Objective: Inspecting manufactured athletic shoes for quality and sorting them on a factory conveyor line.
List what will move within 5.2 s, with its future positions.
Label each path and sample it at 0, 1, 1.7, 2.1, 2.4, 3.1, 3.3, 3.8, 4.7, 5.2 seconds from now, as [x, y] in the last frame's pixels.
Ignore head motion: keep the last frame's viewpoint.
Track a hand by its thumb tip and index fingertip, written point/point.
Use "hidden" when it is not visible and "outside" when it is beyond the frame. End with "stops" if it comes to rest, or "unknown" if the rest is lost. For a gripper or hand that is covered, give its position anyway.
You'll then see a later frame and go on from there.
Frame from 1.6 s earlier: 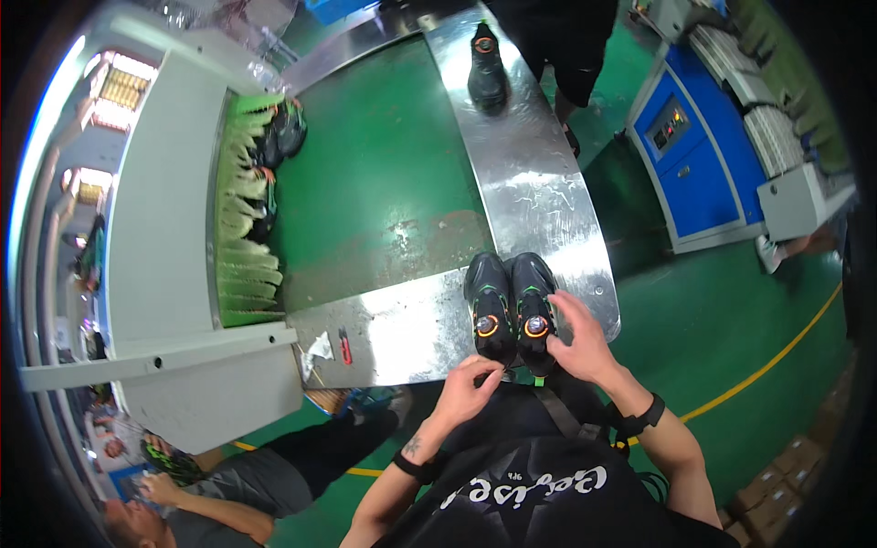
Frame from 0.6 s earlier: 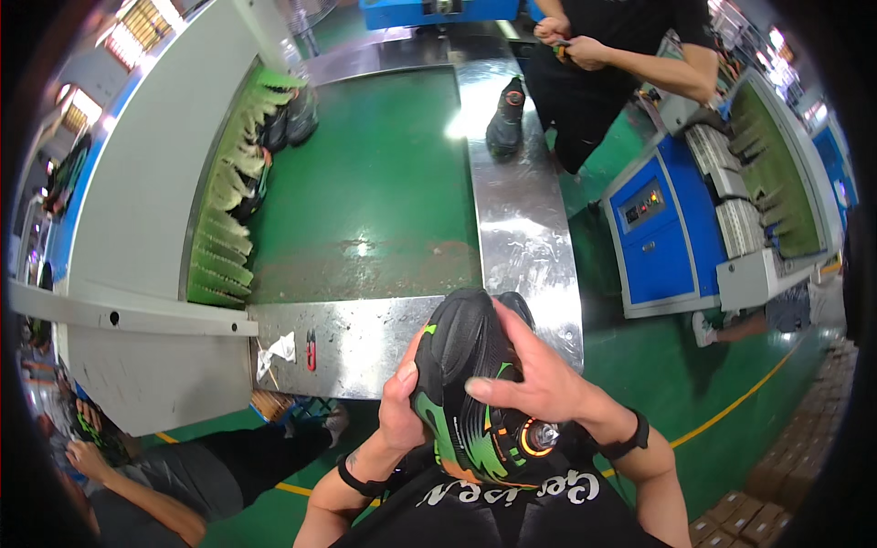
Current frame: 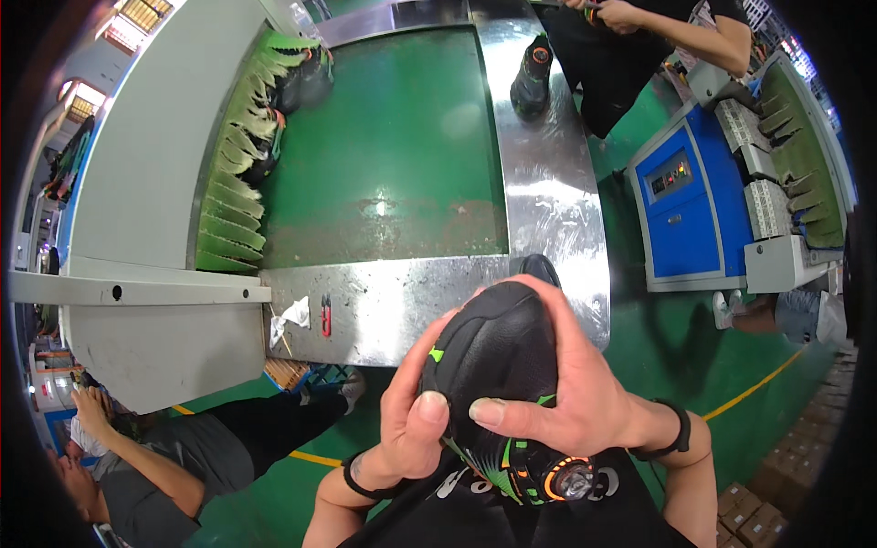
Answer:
black and green sneaker with orange dial: [502, 390] [524, 374] [486, 412] [477, 409] [487, 424] [440, 289] [453, 285] [470, 304] [483, 306] [467, 295]
left hand: [435, 395]/[451, 312] [478, 352]/[457, 285] [435, 404]/[500, 335] [423, 370]/[475, 338] [482, 386]/[497, 360] [408, 311]/[453, 294] [418, 315]/[458, 295] [436, 381]/[443, 306] [425, 358]/[456, 300] [413, 320]/[448, 301]
right hand: [484, 413]/[506, 284] [507, 341]/[516, 264] [460, 452]/[524, 276] [452, 429]/[491, 280] [467, 449]/[503, 291] [566, 324]/[578, 267] [501, 381]/[519, 356] [479, 413]/[481, 392] [491, 408]/[493, 383] [452, 358]/[466, 349]

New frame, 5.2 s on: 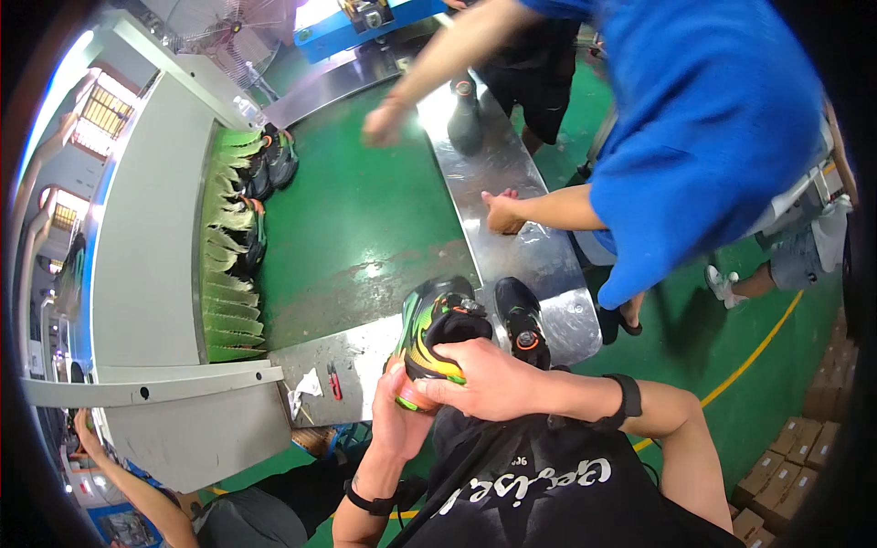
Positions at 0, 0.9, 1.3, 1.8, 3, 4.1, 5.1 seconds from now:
black and green sneaker with orange dial: [438, 337] [397, 341] stops
black and green sneaker with orange dial: [521, 322] [481, 333] [373, 423] [397, 480] [393, 460] [409, 448] [395, 444]
left hand: [395, 369]/[424, 346] [442, 335]/[416, 319] [355, 398]/[383, 345] [403, 467]/[420, 386] [426, 436]/[466, 379] [439, 424]/[483, 358] [413, 421]/[455, 356]
right hand: [431, 394]/[447, 384] [505, 368]/[517, 314] [462, 366]/[443, 315] [422, 417]/[391, 398] [445, 415]/[402, 387] [469, 415]/[413, 387] [434, 402]/[393, 390]

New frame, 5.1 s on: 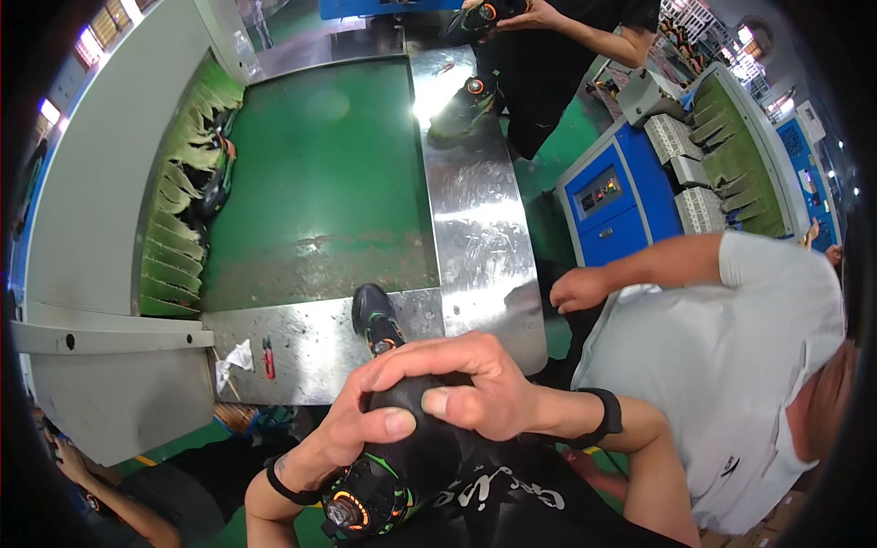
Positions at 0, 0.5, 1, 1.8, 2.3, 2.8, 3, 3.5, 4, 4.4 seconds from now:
black and green sneaker with orange dial: [380, 322] [380, 322] [380, 322] [380, 322] [380, 322] [380, 322] [380, 322] [382, 339] [383, 438] [412, 390]
black and green sneaker with orange dial: [400, 455] [394, 483] [404, 478] [391, 462] [371, 443] [401, 380] [440, 370] [462, 374] [491, 405] [475, 349]
left hand: [410, 426]/[440, 356] [402, 463]/[442, 388] [441, 472]/[462, 396] [426, 446]/[448, 379] [351, 377]/[378, 357] [342, 308]/[387, 311] [380, 333]/[398, 328] [403, 394]/[400, 375] [377, 477]/[369, 430] [408, 442]/[401, 412]
right hand: [434, 407]/[382, 388] [458, 456]/[390, 398] [464, 442]/[406, 388] [446, 421]/[393, 372] [373, 368]/[360, 334] [447, 470]/[439, 414] [468, 438]/[478, 414] [481, 402]/[500, 387] [508, 452]/[547, 430] [485, 410]/[512, 397]

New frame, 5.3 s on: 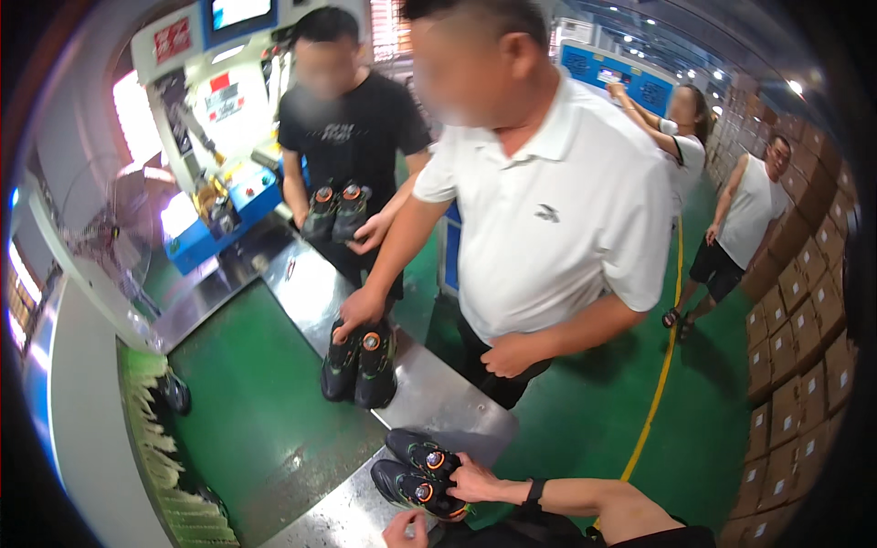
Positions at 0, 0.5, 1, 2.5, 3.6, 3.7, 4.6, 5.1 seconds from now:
black and green sneaker with orange dial: [415, 490] [571, 458] [675, 287] hidden hidden hidden hidden hidden
black and green sneaker with orange dial: [426, 458] [586, 440] [688, 283] hidden hidden hidden hidden hidden
black and green sneaker with orange dial: hidden hidden hidden [215, 501] [215, 501] [215, 501] [223, 510] [249, 487]
left hand: [425, 519]/[423, 513] [540, 482]/[526, 470] [572, 430]/[560, 424] [581, 508]/[566, 511] outside outside [228, 541]/[223, 541] [269, 517]/[261, 524]
right hand: [451, 492]/[458, 484] [593, 470]/[590, 467] [682, 321]/[682, 306] unknown

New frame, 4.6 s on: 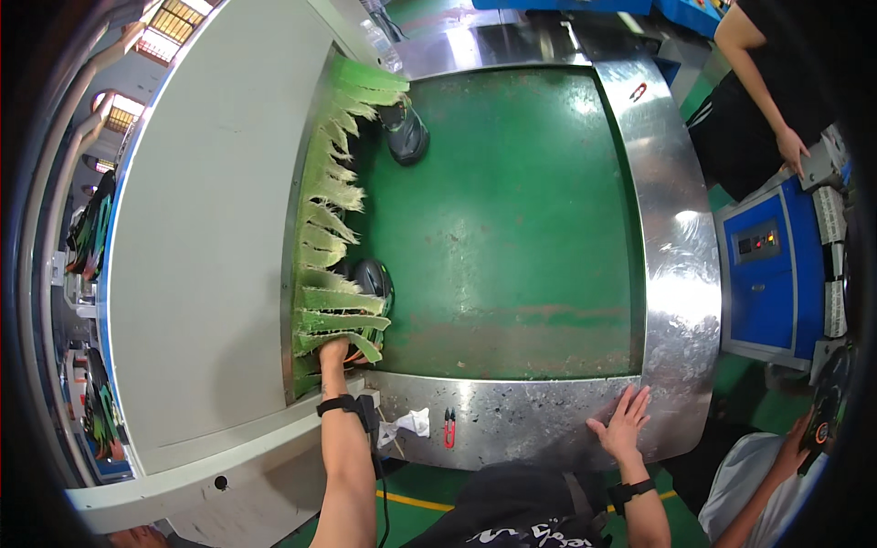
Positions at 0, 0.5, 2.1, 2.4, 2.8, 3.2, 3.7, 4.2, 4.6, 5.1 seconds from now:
black and green sneaker with orange dial: hidden [376, 304] [499, 487] outside outside outside outside outside outside outside
black and green sneaker with orange dial: [370, 301] [437, 310] [578, 436] stops
left hand: [345, 329]/[339, 323] [426, 343]/[408, 344] [481, 460]/[478, 419] outside/[510, 508] outside outside outside outside outside outside
right hand: [591, 423]/[635, 386] [586, 421]/[632, 387] [514, 508]/[531, 442] outside/[520, 503] outside outside outside outside outside outside

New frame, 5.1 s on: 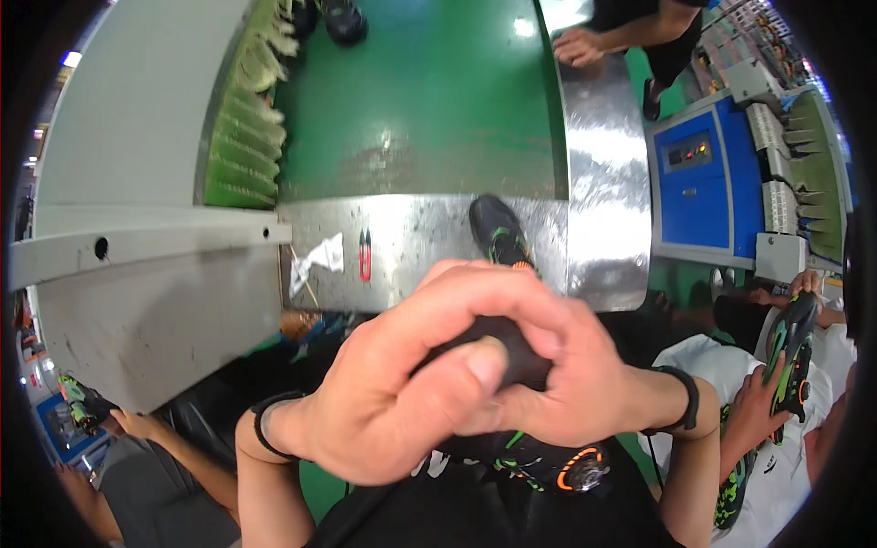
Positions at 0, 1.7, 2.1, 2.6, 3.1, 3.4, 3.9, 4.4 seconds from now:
black and green sneaker with orange dial: [514, 408] [540, 339] [530, 292] [525, 259] [529, 267] [524, 270] [528, 288] [522, 329]
left hand: [483, 359]/[528, 316] [495, 278]/[552, 226] [498, 228]/[539, 205] [477, 198]/[518, 185] [476, 207]/[494, 182] [469, 220]/[486, 188] [471, 232]/[502, 216] [439, 310]/[502, 211]
right hand: [463, 427]/[460, 309] [527, 313]/[484, 257] [527, 265]/[474, 240] [532, 218]/[469, 227] [518, 216]/[449, 247] [504, 225]/[456, 244] [510, 285]/[455, 269] [506, 287]/[440, 255]

